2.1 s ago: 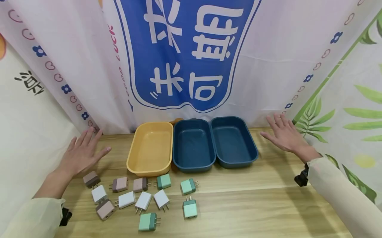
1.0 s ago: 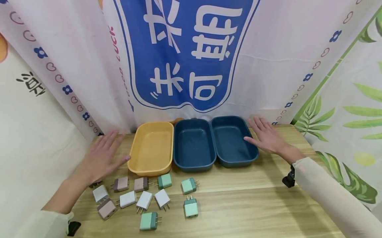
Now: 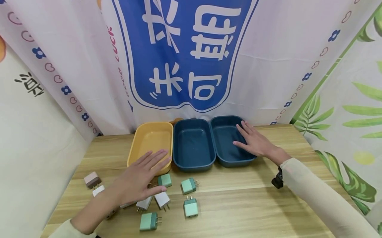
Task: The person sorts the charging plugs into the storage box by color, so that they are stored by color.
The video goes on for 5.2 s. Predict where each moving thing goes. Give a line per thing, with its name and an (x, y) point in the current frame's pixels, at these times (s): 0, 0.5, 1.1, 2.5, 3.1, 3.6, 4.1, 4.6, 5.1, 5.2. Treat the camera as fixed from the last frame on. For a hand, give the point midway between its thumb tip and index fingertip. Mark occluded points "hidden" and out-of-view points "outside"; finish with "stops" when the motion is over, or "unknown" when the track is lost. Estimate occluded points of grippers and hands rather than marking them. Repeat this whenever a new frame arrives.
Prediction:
green charging plug: (191, 208) (191, 208) (191, 208) (191, 208) (191, 208) (192, 207) (197, 194) (200, 170) (198, 154) (198, 151)
left hand: (164, 172) (178, 186) (183, 199) (188, 208) (187, 208) (188, 206) (193, 194) (195, 170) (193, 154) (193, 152)

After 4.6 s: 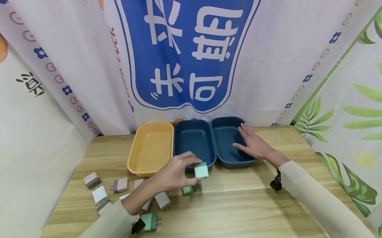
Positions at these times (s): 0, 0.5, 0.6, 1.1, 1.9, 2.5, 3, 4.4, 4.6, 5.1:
green charging plug: (201, 171) (199, 155) (199, 152) (203, 144) (212, 134) (216, 131) (220, 131) (223, 144) stops
left hand: (196, 171) (194, 155) (194, 153) (197, 144) (206, 134) (211, 131) (215, 131) (212, 130) (209, 131) (204, 134)

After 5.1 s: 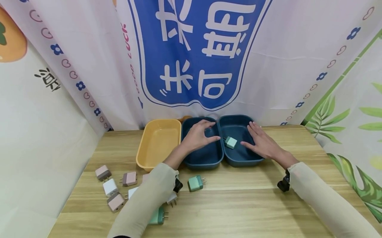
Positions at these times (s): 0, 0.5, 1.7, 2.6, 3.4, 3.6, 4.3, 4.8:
left hand: (212, 131) (208, 138) (198, 161) (193, 180) (193, 183) stops

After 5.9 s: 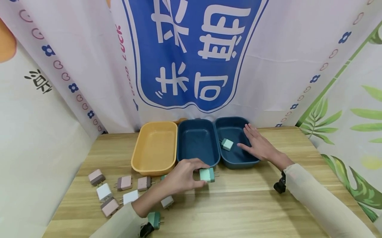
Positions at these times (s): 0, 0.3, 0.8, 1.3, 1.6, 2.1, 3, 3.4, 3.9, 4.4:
green charging plug: (207, 175) (210, 167) (215, 156) (219, 147) (220, 142) (222, 136) (224, 131) (226, 129) (225, 133) (224, 130)
left hand: (203, 175) (207, 166) (212, 157) (215, 147) (216, 142) (218, 136) (220, 131) stops

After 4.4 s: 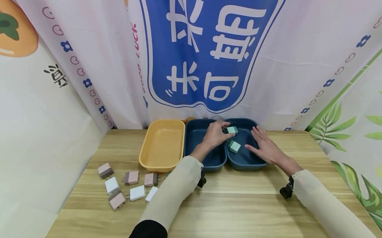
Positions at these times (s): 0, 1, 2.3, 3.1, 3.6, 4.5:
left hand: (227, 130) (223, 133) (203, 159) (183, 181) (173, 193) (161, 211)

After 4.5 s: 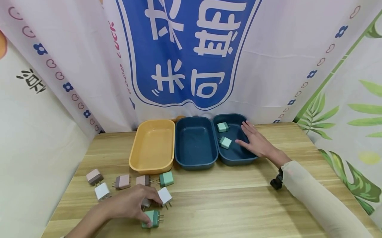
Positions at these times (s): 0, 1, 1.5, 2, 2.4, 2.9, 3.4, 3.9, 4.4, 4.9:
green charging plug: (151, 219) (154, 213) (155, 212) (155, 210) (159, 205) (166, 197) (173, 187) (184, 173) (195, 161) (205, 154)
left hand: (154, 214) (155, 215) (156, 212) (156, 210) (159, 205) (166, 197) (173, 186) (183, 172) (194, 161) (203, 153)

